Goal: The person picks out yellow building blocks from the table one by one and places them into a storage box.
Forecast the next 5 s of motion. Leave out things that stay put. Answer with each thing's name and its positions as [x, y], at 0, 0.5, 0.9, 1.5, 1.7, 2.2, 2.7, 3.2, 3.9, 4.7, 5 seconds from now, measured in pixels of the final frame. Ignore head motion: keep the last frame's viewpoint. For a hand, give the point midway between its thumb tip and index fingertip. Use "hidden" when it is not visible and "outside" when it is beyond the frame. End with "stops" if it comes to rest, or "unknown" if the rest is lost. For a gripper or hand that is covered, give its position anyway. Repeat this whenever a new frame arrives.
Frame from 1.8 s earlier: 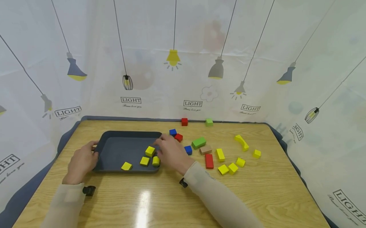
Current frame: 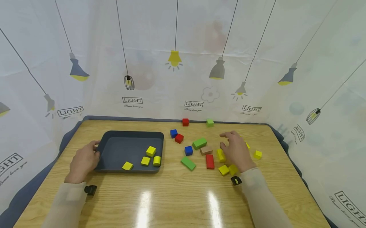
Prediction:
yellow arch block: [248, 146] [248, 146] [242, 141] [243, 142] [243, 142] [242, 142] [242, 141] [241, 141] [238, 138] [226, 136] [216, 136]
right hand: [219, 138] [232, 139] [239, 139] [241, 142] [241, 144] [240, 143] [242, 143] [242, 143] [238, 141] [227, 139] [218, 140]

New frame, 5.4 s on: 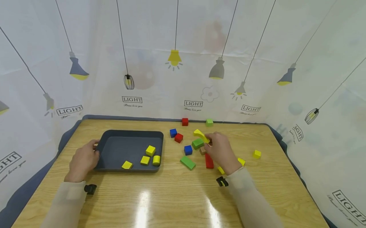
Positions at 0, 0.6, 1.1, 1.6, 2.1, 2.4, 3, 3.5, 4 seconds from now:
yellow arch block: [201, 135] [176, 137] [154, 141] [135, 151] [131, 161] stops
right hand: [204, 139] [180, 140] [160, 144] [143, 154] [140, 158] [145, 157] [165, 152] [188, 149] [211, 146]

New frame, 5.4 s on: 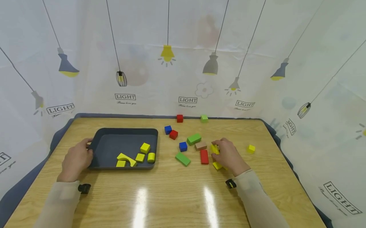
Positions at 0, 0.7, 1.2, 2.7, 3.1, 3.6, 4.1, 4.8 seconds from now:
yellow rectangular block: [214, 149] [215, 149] [214, 148] [184, 134] [166, 134] [153, 138] [150, 142] [152, 147]
right hand: [210, 147] [210, 147] [210, 146] [181, 135] [165, 134] [152, 139] [149, 142] [157, 140]

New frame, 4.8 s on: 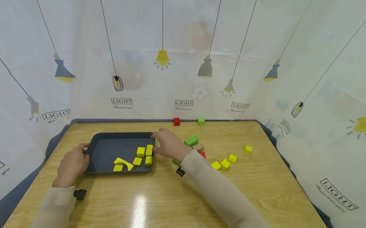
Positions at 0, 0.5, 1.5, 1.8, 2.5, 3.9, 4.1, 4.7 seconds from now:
yellow cube block: [248, 149] [248, 149] [248, 149] [248, 149] [248, 149] [245, 146] [244, 146] [240, 144]
right hand: [154, 142] [176, 141] [213, 139] [225, 139] [239, 142] [240, 144] [239, 144] [235, 142]

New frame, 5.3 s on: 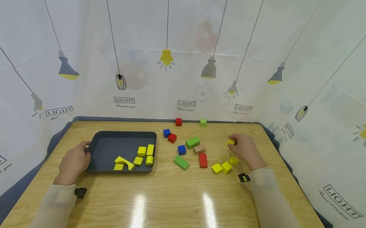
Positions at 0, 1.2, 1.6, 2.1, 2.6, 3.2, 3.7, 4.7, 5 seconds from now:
yellow cube block: [231, 142] [191, 136] [175, 136] [156, 138] [139, 145] [132, 152] stops
right hand: [226, 140] [188, 135] [173, 135] [155, 137] [139, 144] [132, 149] [137, 149] [181, 149] [193, 151]

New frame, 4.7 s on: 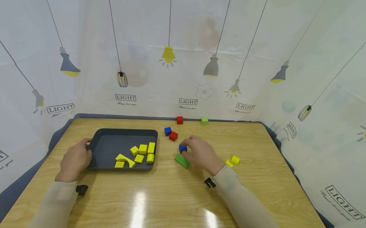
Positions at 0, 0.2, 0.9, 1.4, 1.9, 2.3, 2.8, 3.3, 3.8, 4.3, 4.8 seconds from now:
yellow cube block: [229, 164] [228, 164] [226, 164] [224, 162] [225, 162] [225, 160] [219, 154] [209, 148] [196, 143] [180, 140] [164, 137]
right hand: [182, 148] [194, 149] [218, 162] [217, 163] [219, 162] [219, 160] [215, 153] [205, 148] [193, 144] [178, 140] [163, 137]

